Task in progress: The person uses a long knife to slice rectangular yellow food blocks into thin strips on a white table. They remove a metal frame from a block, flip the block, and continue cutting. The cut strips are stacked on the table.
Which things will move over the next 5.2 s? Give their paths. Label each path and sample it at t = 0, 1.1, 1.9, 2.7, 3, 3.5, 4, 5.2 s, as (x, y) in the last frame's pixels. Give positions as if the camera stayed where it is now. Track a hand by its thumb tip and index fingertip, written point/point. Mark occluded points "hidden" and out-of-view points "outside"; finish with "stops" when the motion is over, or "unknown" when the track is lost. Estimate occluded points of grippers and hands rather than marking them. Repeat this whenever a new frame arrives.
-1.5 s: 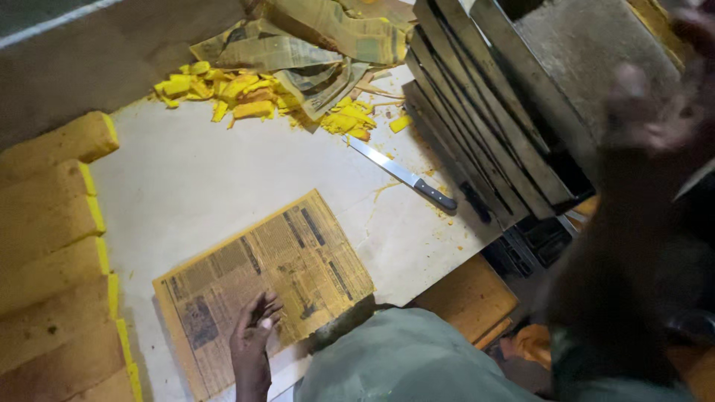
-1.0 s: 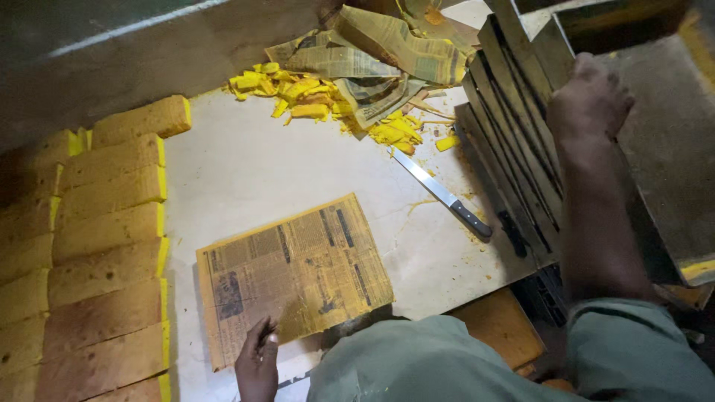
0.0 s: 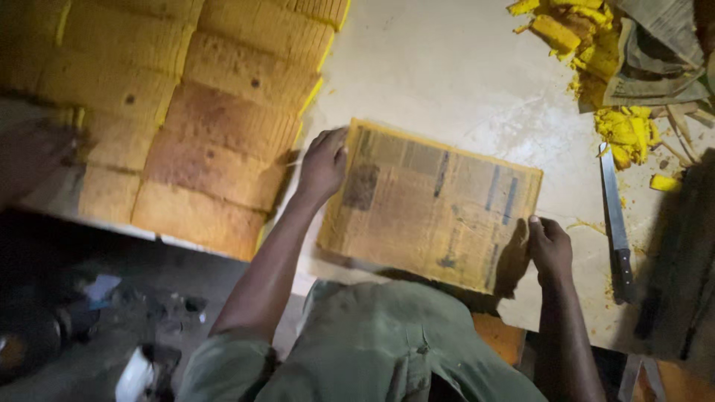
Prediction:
greasy newspaper strip: (440, 176) (442, 189) (439, 185) (562, 221) (647, 168) hidden hidden hidden
greasy newspaper strip: (420, 243) (411, 253) (411, 253) (411, 253) (411, 253) (411, 253) (409, 253) hidden
left hand: (344, 149)/(344, 132) (421, 253)/(424, 245) (358, 206)/(349, 186) (523, 277)/(530, 263) (463, 221)/(466, 213) (459, 214)/(464, 206) (434, 282)/(446, 272) (292, 245)/(295, 227)
right hand: (533, 218)/(530, 224) (427, 248)/(442, 211) (650, 251)/(659, 244) (586, 241)/(572, 238) outside (519, 228)/(519, 229) (468, 305)/(473, 298) unknown

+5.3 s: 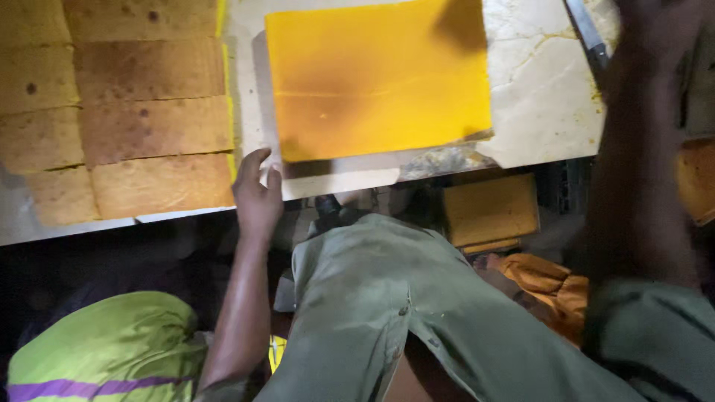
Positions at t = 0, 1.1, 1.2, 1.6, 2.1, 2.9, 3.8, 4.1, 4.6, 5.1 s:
long knife with black handle: (589, 33) (589, 33) (589, 33) (589, 33) (589, 33) (589, 33) (589, 33) (589, 33) (584, 23) (492, 56)
large rectangular yellow cake slab: (380, 78) (380, 78) (380, 78) (381, 69) outside outside outside (361, 22) (368, 74) (368, 74)
left hand: (273, 170)/(266, 151) (269, 167)/(251, 152) (232, 167)/(246, 148) (316, 112)/(342, 92) (296, 59)/(263, 32) (431, 181)/(430, 163) outside (331, 17)/outside (340, 142)/(315, 102) (318, 159)/(297, 99)
right hand: (622, 2)/outside (558, 60)/(537, 64) (499, 111)/(491, 106) (501, 79)/(484, 96) (464, 117)/(457, 112) (436, 181)/(426, 152) outside (393, 9)/outside (581, 63)/(593, 38) (471, 113)/(481, 98)

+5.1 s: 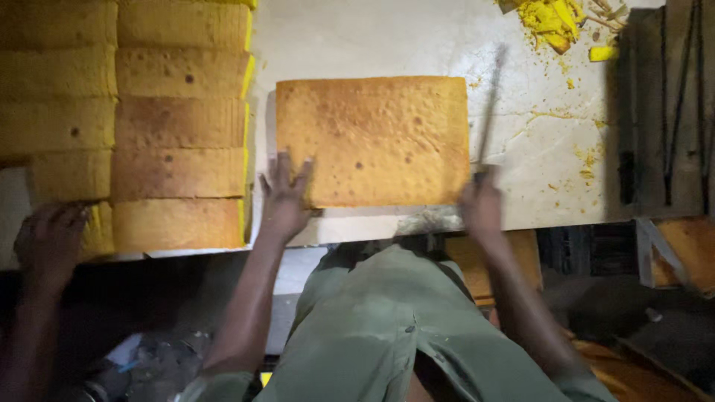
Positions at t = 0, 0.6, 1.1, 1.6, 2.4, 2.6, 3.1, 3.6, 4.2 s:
long knife with black handle: (487, 134) (375, 120) (376, 118) (375, 116) (378, 157) (339, 116) (330, 103) (329, 120) (336, 219)
left hand: (322, 212)/(309, 158) (338, 215)/(337, 158) (360, 214)/(357, 163) (357, 210)/(357, 163) (334, 218)/(344, 170) (306, 213)/(314, 165) (292, 208)/(316, 170) (314, 212)/(313, 157) (313, 211)/(316, 155)
right hand: (467, 181)/(476, 168) (364, 165)/(387, 140) (363, 170)/(383, 153) (362, 149)/(385, 126) (375, 210)/(387, 195) (339, 165)/(350, 150) (331, 154)/(338, 139) (320, 151)/(343, 127) (340, 254)/(347, 237)

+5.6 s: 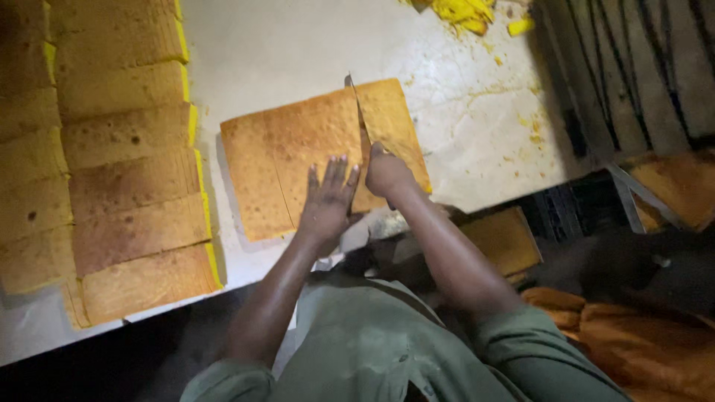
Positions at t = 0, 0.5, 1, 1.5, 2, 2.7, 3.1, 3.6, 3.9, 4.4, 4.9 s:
long knife with black handle: (366, 136) (398, 215) (436, 236) (430, 160) (361, 157) (255, 182) (156, 209) outside (143, 225) (453, 172) (386, 130)
large rectangular yellow cake slab: (324, 159) (324, 159) (338, 157) (463, 94) (452, 96) stops
pair of sliced cake blocks: (145, 259) (145, 259) (145, 259) (145, 259) (145, 259) (145, 259) (130, 263) outside outside stops
left hand: (363, 218)/(355, 164) (362, 216)/(356, 167) (283, 188)/(262, 155) (386, 131)/(378, 90) (119, 239)/(95, 238) (223, 273)/(213, 238) (218, 278)/(205, 253) (50, 317)/(12, 303) (166, 245)/(144, 228) (391, 83)/(396, 45) (247, 188)/(227, 169)
right hand: (372, 170)/(381, 148) (400, 244)/(407, 224) (420, 276)/(432, 268) (409, 209)/(416, 208) (381, 204)/(382, 199) (284, 213)/(278, 201) (191, 241)/(189, 231) (15, 296)/(20, 286) (190, 234)/(191, 226) (421, 199)/(426, 198) (383, 182)/(378, 168)

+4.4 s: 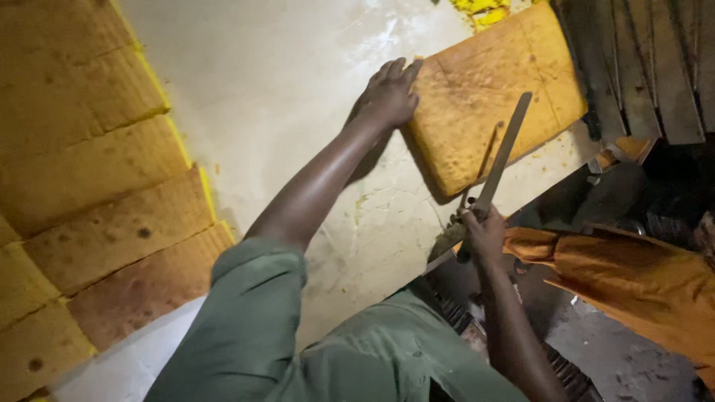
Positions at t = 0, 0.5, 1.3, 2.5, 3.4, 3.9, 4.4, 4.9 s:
long knife with black handle: (495, 176) (434, 151) (450, 235) (395, 238) (409, 234) (324, 183) (394, 278) (408, 248)
narrow yellow cake block: hidden (339, 176) (341, 199) (340, 273) (312, 210) (313, 212) (313, 212) (295, 214)
left hand: (422, 93)/(424, 49) (296, 243)/(269, 230) (394, 207)/(369, 152) (397, 246)/(378, 217) (302, 170)/(277, 142) (361, 268)/(339, 238) (358, 260)/(334, 232) (354, 260)/(342, 255)
right hand: (466, 207)/(468, 204) (438, 204)/(428, 190) (457, 278)/(463, 271) (419, 287)/(421, 262) (426, 280)/(432, 262) (343, 220)/(345, 194) (416, 321)/(415, 292) (419, 272)/(420, 258)

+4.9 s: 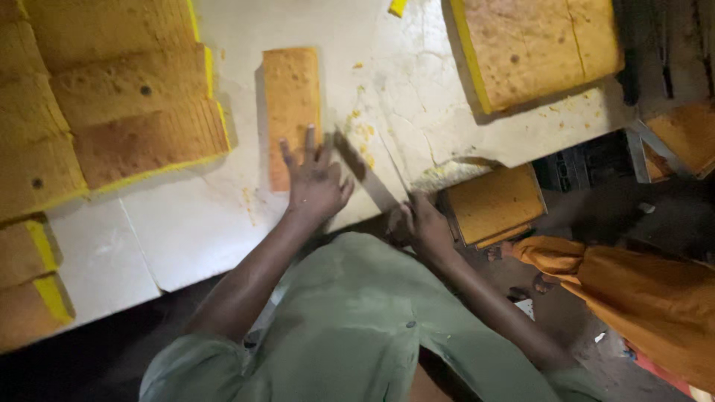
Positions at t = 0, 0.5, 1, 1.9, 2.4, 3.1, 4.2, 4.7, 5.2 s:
long knife with black handle: (400, 181) (446, 85) (429, 128) (384, 150) (394, 177) (387, 172) (394, 206) (388, 202) (361, 155)
narrow yellow cake block: (293, 117) (289, 123) (328, 158) (325, 188) stops
left hand: (342, 177)/(331, 171) (324, 114)/(289, 62) (363, 170)/(352, 108) (383, 170)/(367, 138) (383, 169)/(366, 136) (378, 170)/(362, 139) (371, 174)/(354, 142) (365, 175)/(349, 142) (361, 173)/(345, 140)
right hand: (406, 207)/(411, 195) (465, 108)/(471, 104) (422, 168)/(429, 160) (397, 196)/(400, 174) (413, 232)/(413, 206) (397, 225)/(406, 190) (410, 246)/(408, 238) (407, 251)/(408, 217) (372, 218)/(380, 181)

